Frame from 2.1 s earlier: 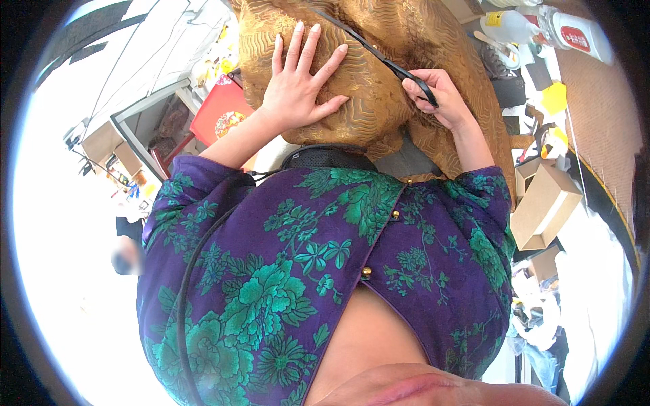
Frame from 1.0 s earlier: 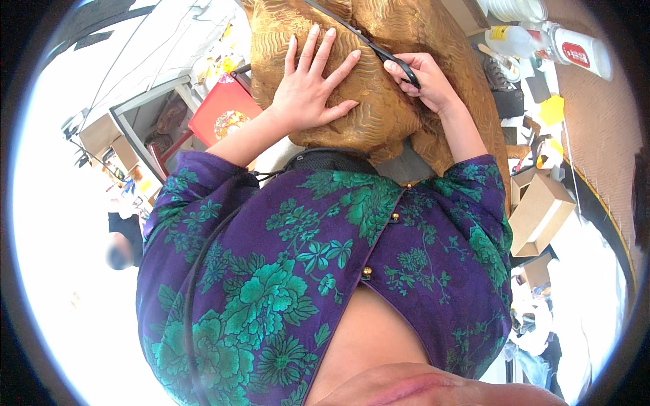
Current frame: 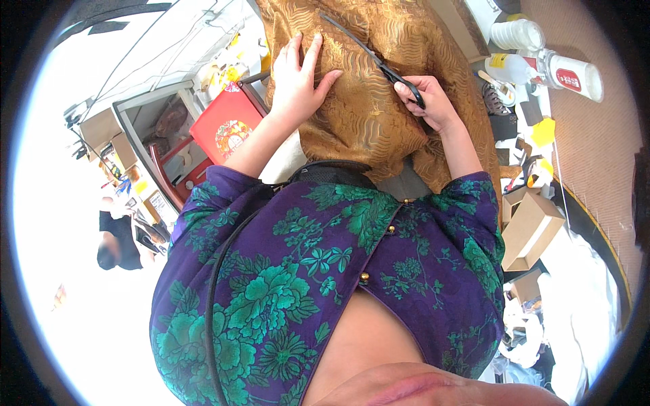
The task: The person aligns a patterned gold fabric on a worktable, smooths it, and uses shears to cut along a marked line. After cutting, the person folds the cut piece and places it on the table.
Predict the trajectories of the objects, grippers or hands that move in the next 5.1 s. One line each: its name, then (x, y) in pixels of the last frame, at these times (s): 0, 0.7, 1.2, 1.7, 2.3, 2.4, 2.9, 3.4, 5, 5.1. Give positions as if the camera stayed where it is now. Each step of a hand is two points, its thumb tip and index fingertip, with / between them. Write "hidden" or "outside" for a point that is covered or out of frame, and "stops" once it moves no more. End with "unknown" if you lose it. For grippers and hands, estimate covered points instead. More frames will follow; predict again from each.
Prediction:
black-handled tailor's shears: (382, 66) (435, 80) (424, 189) (356, 192) (359, 197) (361, 203) (367, 190) (366, 188) (375, 185) (383, 181)
large patterned gold fabric: (391, 41) (413, 103) (413, 103) (413, 103) (413, 119) (416, 122) (414, 120) (412, 122) (415, 119) (415, 116)
left hand: (337, 73)/(320, 37) (344, 56)/(331, 36) (339, 91)/(342, 78) (365, 90)/(367, 100) (359, 108)/(375, 109) (361, 107)/(376, 108) (361, 120)/(372, 122) (360, 136)/(369, 135) (366, 136)/(367, 146) (362, 135)/(364, 144)
right hand: (396, 86)/(391, 89) (447, 115)/(449, 107) (391, 223)/(407, 209) (328, 218)/(334, 207) (335, 224)/(339, 214) (338, 232)/(339, 220) (343, 216)/(343, 204) (333, 214)/(341, 203) (347, 200)/(348, 194) (353, 200)/(353, 192)

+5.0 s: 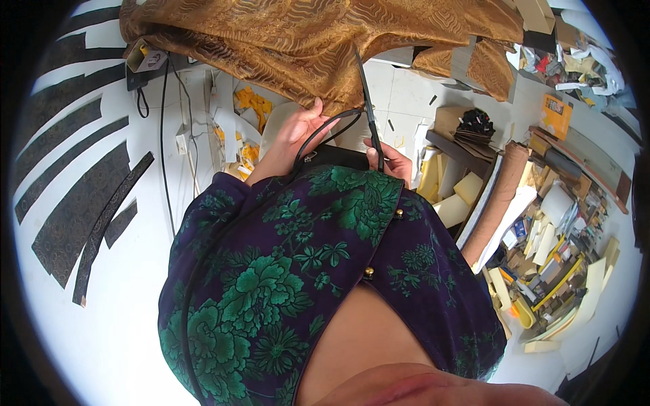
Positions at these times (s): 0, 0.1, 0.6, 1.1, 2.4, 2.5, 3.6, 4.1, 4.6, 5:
black-handled tailor's shears: (370, 114) (368, 105) (363, 94) (365, 95) (362, 81) (361, 80) (355, 52) (353, 50) (385, 65) (440, 3)
large patterned gold fabric: (325, 43) (324, 41) (319, 39) (319, 40) (318, 37) (317, 37) (311, 34) (310, 32) (307, 26) (301, 13)
left hand: (318, 97)/(333, 98) (318, 99)/(331, 100) (316, 102)/(329, 100) (317, 103)/(329, 100) (325, 107)/(333, 100) (326, 107)/(333, 99) (324, 109)/(330, 102) (325, 110)/(330, 102) (311, 103)/(317, 100) (294, 76)/(282, 72)
right hand: (365, 149)/(365, 143) (367, 144)/(364, 138) (361, 128)/(358, 122) (364, 130)/(360, 124) (360, 112)/(357, 110) (360, 112)/(357, 110) (354, 75)/(352, 88) (352, 75)/(350, 88) (399, 100)/(399, 94) (475, 39)/(477, 19)

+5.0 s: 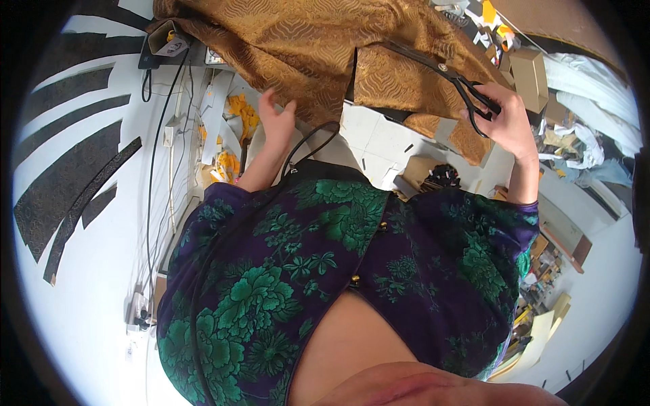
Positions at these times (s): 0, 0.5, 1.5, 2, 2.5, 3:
black-handled tailor's shears: (447, 73) (417, 62) (403, 47) (473, 127) (409, 128) hidden
large patterned gold fabric: (320, 43) (313, 27) (329, 18) (357, 43) (362, 38) (363, 40)
left hand: (295, 101)/(285, 94) (315, 65)/(320, 55) (319, 52)/(323, 44) (257, 23)/(262, 10) (264, 22)/outside (258, 50)/(278, 5)
right hand: (466, 112)/(474, 94) (447, 77)/(447, 71) (439, 58)/(435, 60) (463, 154)/(474, 144) (420, 156)/(423, 143) (399, 72)/(413, 31)

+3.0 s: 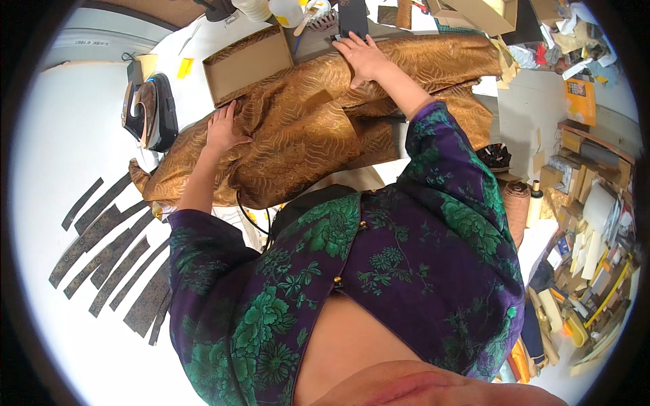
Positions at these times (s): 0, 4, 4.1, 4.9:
large patterned gold fabric: (310, 81) (479, 186) (478, 172) (478, 172)
small rectangular gold fabric piece: (300, 152) (300, 152) (300, 152) (243, 164)
plain cardboard box base: hidden (184, 147) (184, 147) (236, 130)
left hand: (247, 141)/(235, 100) (379, 177)/(385, 160) (357, 163)/(362, 147) (240, 179)/(213, 139)
right hand: (356, 83)/(337, 43) (524, 277)/(538, 282) (528, 276)/(542, 281) (284, 138)/(286, 105)

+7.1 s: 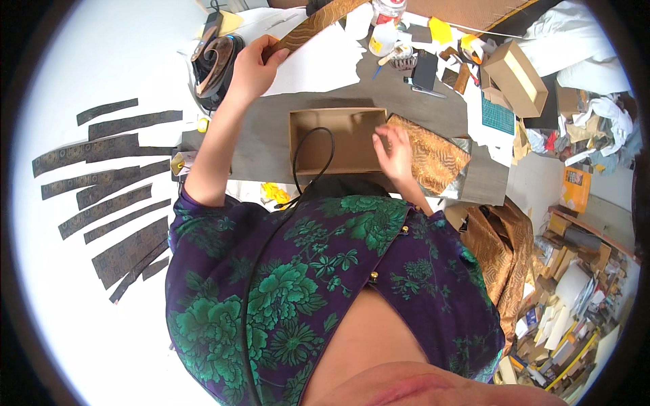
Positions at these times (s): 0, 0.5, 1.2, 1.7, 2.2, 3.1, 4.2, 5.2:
plain cardboard box base: (337, 140) (337, 140) (337, 140) (337, 140) (337, 140) (345, 175) (328, 108) (318, 79)
cardboard lid with gold fabric trim: (315, 24) (394, 50) (430, 129) (388, 112) (348, 102) (345, 142) (324, 72) (307, 43)
left hand: (286, 51)/(279, 51) (310, 44)/(316, 50) (344, 66)/(368, 74) (326, 65)/(331, 67) (289, 71)/(290, 70) (291, 146)/(294, 141) (273, 71)/(266, 93) (342, 72)/(342, 63)
right hand: (374, 140)/(379, 132) (414, 67)/(395, 53) (376, 142)/(381, 125) (462, 76)/(453, 75) (402, 105)/(405, 107) (385, 157)/(391, 141) (365, 66)/(372, 75) (452, 175)/(463, 182)

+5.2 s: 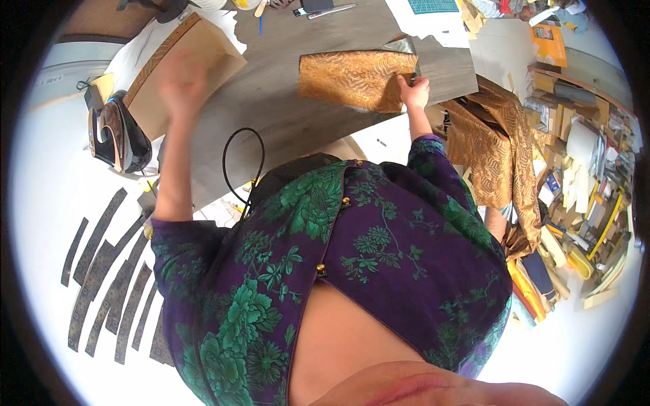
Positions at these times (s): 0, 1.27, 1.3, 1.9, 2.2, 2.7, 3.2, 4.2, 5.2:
black-handled tailor's shears: hidden (360, 80) (360, 80) (388, 57) (388, 57) (388, 57) (388, 57) (388, 57) hidden
small rectangular gold fabric piece: (355, 79) (291, 97) (291, 98) (264, 107) (276, 98) (294, 92) (283, 95) (224, 163) (224, 163)
roll of white backing sheet: hidden hidden hidden hidden (117, 172) (121, 163) (113, 171) (120, 250) (187, 191)
left hand: (198, 65)/(191, 57) (256, 131)/(245, 123) (255, 132)/(245, 124) (195, 169)/(188, 169) (130, 186)/(127, 189) (137, 168)/(131, 167) (120, 180)/(113, 181) (146, 295)/(130, 269) (147, 231)/(149, 206)
right hand: (398, 77)/(414, 78) (379, 79)/(381, 67) (378, 79)/(379, 68) (302, 90)/(309, 66) (311, 86)/(334, 64) (327, 95)/(343, 80) (318, 94)/(333, 77) (149, 210)/(141, 169) (306, 29)/(305, 19)

